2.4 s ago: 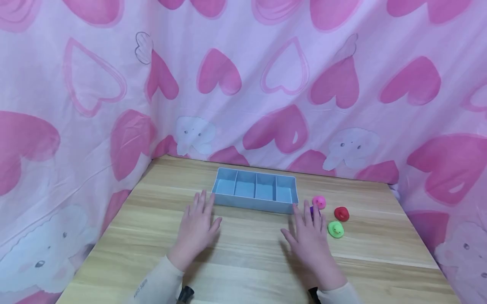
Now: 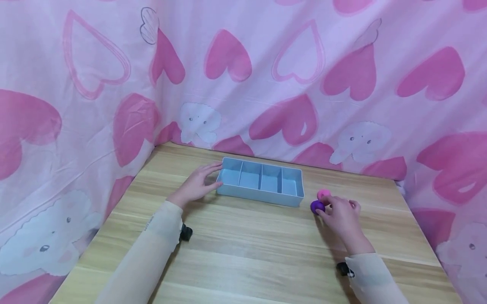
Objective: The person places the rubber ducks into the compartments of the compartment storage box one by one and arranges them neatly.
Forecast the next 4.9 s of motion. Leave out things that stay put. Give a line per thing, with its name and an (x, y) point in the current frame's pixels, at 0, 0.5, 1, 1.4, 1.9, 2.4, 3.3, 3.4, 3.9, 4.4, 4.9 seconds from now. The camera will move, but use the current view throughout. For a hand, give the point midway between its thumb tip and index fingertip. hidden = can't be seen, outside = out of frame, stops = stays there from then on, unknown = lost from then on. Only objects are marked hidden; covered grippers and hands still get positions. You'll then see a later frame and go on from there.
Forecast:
purple rubber duck: (317, 207) (317, 206) (319, 203) (320, 198) (316, 191) (310, 188) (297, 183) (295, 183) (289, 181) (280, 180) (271, 179)
right hand: (321, 207) (321, 208) (322, 203) (322, 200) (319, 193) (313, 189) (300, 184) (298, 184) (291, 183) (282, 182) (272, 179)

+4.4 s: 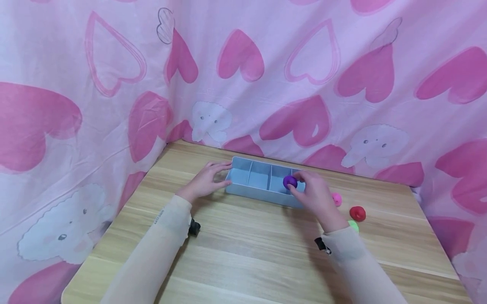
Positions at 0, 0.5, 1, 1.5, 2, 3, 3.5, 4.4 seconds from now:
purple rubber duck: (290, 182) (281, 180) (274, 178) (267, 178) (259, 175) (245, 171) (241, 171) (239, 173)
right hand: (292, 183) (281, 181) (275, 179) (268, 177) (259, 175) (244, 171) (240, 171) (237, 174)

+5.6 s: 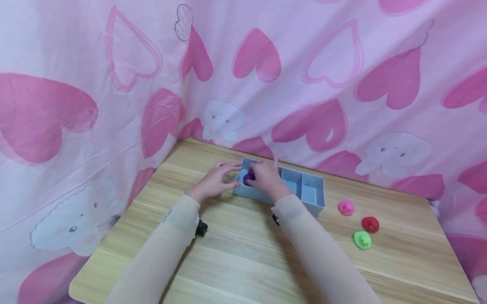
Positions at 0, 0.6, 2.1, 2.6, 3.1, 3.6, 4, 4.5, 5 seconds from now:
right hand: (247, 178) (252, 175) (291, 181) (307, 184) (327, 190) (339, 195) (347, 198) (351, 202) (351, 206)

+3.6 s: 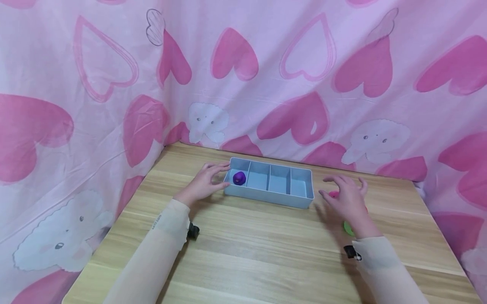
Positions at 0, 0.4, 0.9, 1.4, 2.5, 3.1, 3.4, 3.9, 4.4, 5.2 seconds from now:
pink rubber duck: (334, 195) (334, 195) (334, 195) (336, 197) (333, 194) (331, 188) (328, 185) (322, 181) (316, 178) (303, 176)
right hand: (325, 186) (333, 189) (337, 193) (337, 197) (336, 194) (333, 188) (331, 185) (325, 181) (319, 180) (306, 178)

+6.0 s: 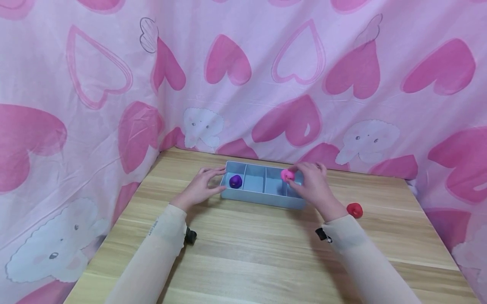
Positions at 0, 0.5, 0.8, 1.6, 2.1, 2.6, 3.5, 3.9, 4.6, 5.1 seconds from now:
pink rubber duck: (288, 175) (280, 174) (274, 174) (259, 175) (256, 176) (254, 180) stops
right hand: (289, 177) (280, 175) (274, 175) (259, 175) (256, 178) (254, 182) (254, 184) (251, 177) (270, 179) (281, 182)

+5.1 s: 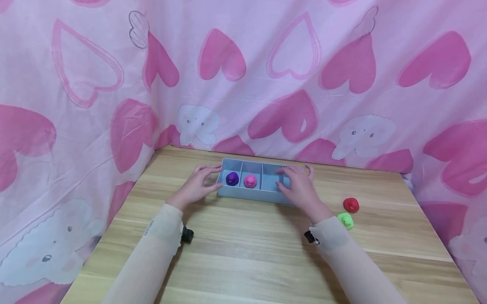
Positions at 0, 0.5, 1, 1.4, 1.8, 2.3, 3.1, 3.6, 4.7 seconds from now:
green rubber duck: (345, 220) (345, 220) (345, 220) (345, 220) (345, 220) (345, 220) (344, 220) (344, 219) (332, 205)
right hand: (277, 179) (291, 183) (311, 185) (322, 192) (331, 202) (338, 212) (349, 221) (349, 221) (336, 206)

